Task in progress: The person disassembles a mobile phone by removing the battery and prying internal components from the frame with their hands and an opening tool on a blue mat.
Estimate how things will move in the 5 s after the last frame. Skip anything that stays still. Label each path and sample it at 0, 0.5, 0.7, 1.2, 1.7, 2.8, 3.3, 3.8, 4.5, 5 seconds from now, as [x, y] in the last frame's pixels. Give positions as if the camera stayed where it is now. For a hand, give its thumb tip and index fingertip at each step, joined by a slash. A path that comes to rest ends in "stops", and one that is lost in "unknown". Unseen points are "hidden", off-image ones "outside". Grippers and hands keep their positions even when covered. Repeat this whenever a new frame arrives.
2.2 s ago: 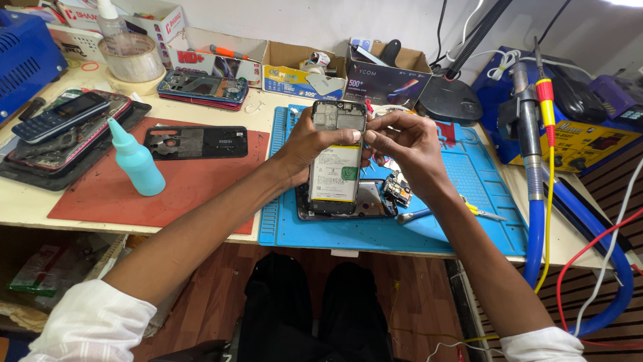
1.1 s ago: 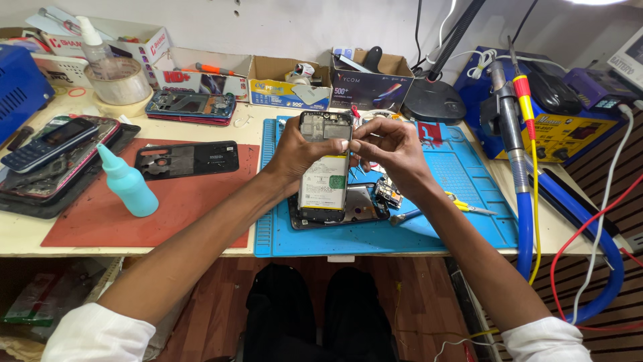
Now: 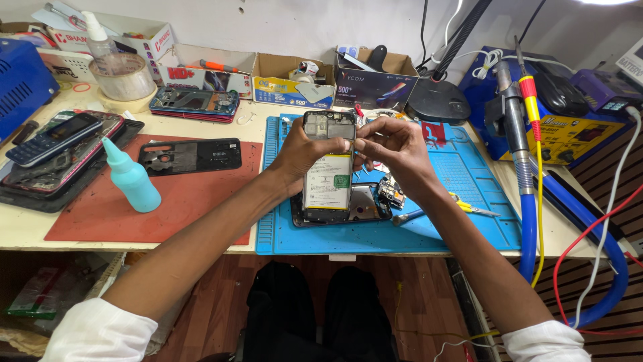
right hand: [358, 144]/[358, 140] [359, 144]/[355, 139] [357, 146]/[356, 141] [358, 143]/[355, 140] [360, 146]/[356, 139] [357, 151]/[359, 146] [362, 159]/[362, 153] [361, 154]/[359, 145] [357, 158]/[359, 148] [359, 147]/[358, 140]

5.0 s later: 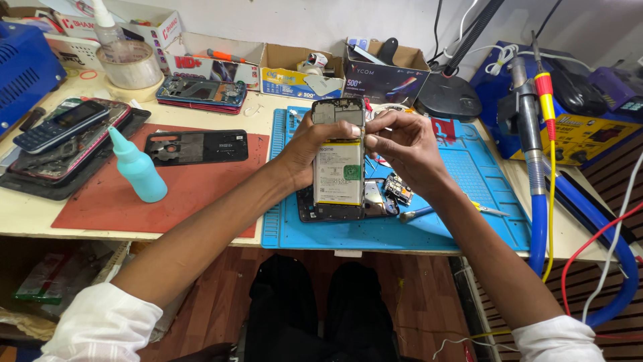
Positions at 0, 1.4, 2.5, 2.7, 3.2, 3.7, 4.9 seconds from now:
opened phone with white battery: [339, 159] [328, 137] [330, 150] [331, 153] [334, 156] [338, 158] [341, 158]
phone motherboard with cameras: [397, 190] [400, 185] [389, 100] [370, 98] [352, 110] [345, 117] [349, 122]
left hand: [352, 132]/[357, 125] [328, 121]/[339, 105] [339, 120]/[351, 117] [343, 124]/[357, 126] [345, 131]/[360, 129] [351, 141]/[361, 129] [333, 92]/[371, 115]
right hand: [372, 140]/[370, 132] [418, 177]/[382, 163] [400, 111]/[401, 101] [383, 110]/[381, 99] [373, 111]/[373, 99] [363, 119]/[367, 105] [364, 119]/[365, 103]

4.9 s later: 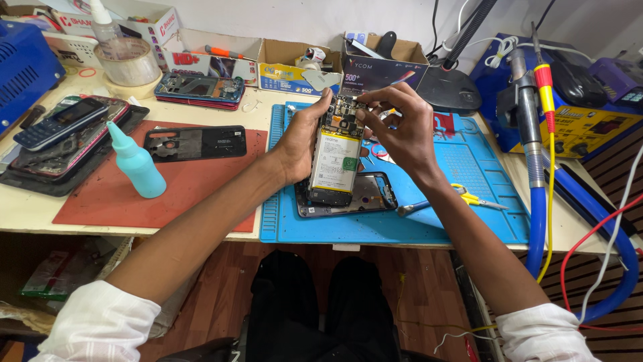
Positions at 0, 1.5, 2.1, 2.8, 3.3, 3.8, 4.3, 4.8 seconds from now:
left hand: [327, 86]/[366, 109] [344, 118]/[355, 108] [342, 118]/[358, 100] [328, 104]/[347, 94] [331, 108]/[356, 92] [331, 114]/[352, 91] [330, 115]/[355, 88] [334, 114]/[354, 85]
right hand: [359, 114]/[360, 97] [372, 110]/[370, 95] [371, 111]/[371, 93] [377, 111]/[373, 92] [372, 112]/[369, 99] [364, 147]/[367, 107] [365, 137]/[368, 104] [371, 129]/[369, 99]

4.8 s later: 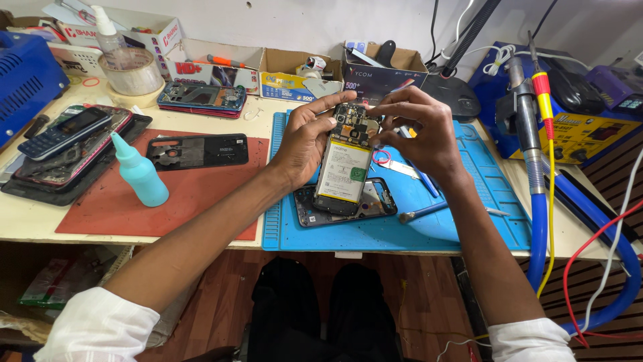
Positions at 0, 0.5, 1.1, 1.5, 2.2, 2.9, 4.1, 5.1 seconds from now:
left hand: [334, 124]/[354, 95] [333, 124]/[354, 97] [334, 125]/[353, 89] [329, 124]/[349, 84] [329, 121]/[350, 89] [330, 117]/[352, 90] [355, 126]/[358, 110] [349, 97]/[351, 97]
right hand: [371, 138]/[368, 109] [376, 130]/[373, 108] [375, 130]/[373, 111] [371, 126]/[378, 113] [375, 125]/[374, 99] [374, 127]/[373, 105] [367, 133]/[375, 104] [370, 116]/[371, 87]

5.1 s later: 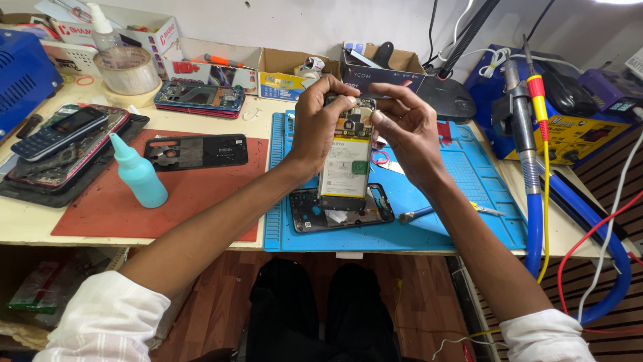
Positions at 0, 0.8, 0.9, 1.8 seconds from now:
opened phone with white battery: [347, 156] [364, 133] [361, 134] [363, 140]
phone motherboard with cameras: [352, 118] [369, 97] [366, 99] [368, 106]
left hand: [351, 98]/[353, 98] [365, 114]/[362, 86] [362, 116]/[361, 89] [366, 137]/[356, 82]
right hand: [372, 117]/[373, 89] [386, 104]/[387, 78] [379, 106]/[379, 79] [377, 121]/[378, 81]

